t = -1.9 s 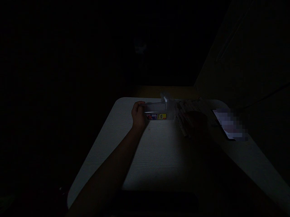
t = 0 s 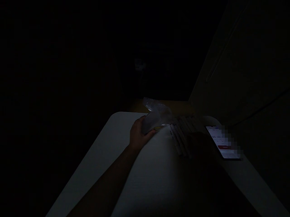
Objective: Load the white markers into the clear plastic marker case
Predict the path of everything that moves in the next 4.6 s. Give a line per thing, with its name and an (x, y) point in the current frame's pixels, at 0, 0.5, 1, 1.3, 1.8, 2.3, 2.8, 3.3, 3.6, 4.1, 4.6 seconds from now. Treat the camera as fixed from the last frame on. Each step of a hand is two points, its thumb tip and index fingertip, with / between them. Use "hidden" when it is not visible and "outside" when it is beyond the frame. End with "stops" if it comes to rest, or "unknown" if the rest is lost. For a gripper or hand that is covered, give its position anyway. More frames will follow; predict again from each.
clear plastic marker case: (157, 118) (155, 121) (156, 121) (156, 121) (156, 121) (158, 121) (159, 125) (162, 127) stops
white marker: hidden hidden (187, 133) (187, 127) (187, 130) (191, 120) (191, 125) (190, 131) (186, 130) (181, 130) (179, 131)
left hand: (154, 131)/(146, 117) (152, 129)/(144, 117) (153, 129)/(144, 116) (153, 129)/(145, 117) (153, 129)/(144, 117) (155, 131)/(146, 117) (159, 135)/(149, 118) (161, 138)/(153, 120) stops
right hand: (189, 137)/(186, 137) (188, 141)/(187, 139) (195, 138)/(194, 140) (198, 133)/(197, 133) (194, 134)/(193, 132) (209, 133)/(208, 127) (216, 135)/(214, 129) (213, 134)/(216, 126) (206, 133)/(209, 127) (202, 134)/(203, 127) (200, 135)/(198, 127)

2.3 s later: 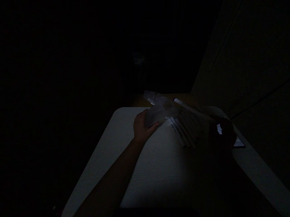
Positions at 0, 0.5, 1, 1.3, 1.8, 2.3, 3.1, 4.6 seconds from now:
clear plastic marker case: (160, 113) (161, 117) (165, 120) stops
white marker: (194, 111) (194, 116) (192, 121) (188, 121) (184, 121) (181, 122) (177, 123) (172, 125)
left hand: (158, 124)/(148, 110) (162, 127)/(152, 111) (164, 130)/(155, 113) stops
right hand: (212, 122)/(211, 117) (220, 123)/(217, 118) (216, 122)/(220, 115) (209, 122)/(212, 117) (205, 123)/(205, 117) (203, 125)/(201, 117) (197, 125)/(195, 118) (188, 132)/(183, 119)

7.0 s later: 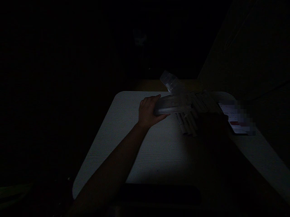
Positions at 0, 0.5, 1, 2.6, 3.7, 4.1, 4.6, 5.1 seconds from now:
white marker with pink band: hidden hidden (209, 109) (208, 107) (198, 108) (196, 108) (196, 108) (193, 107)

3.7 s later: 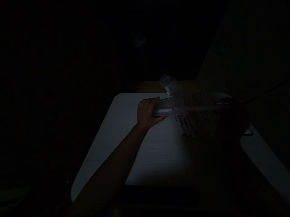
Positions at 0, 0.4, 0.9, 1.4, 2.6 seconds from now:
white marker with pink band: (196, 108) (194, 109) (194, 108) (191, 108) (183, 110)
right hand: (225, 107)/(222, 99) (221, 107)/(220, 101) (221, 108)/(220, 101) (220, 109)/(218, 101) (206, 112)/(202, 102)

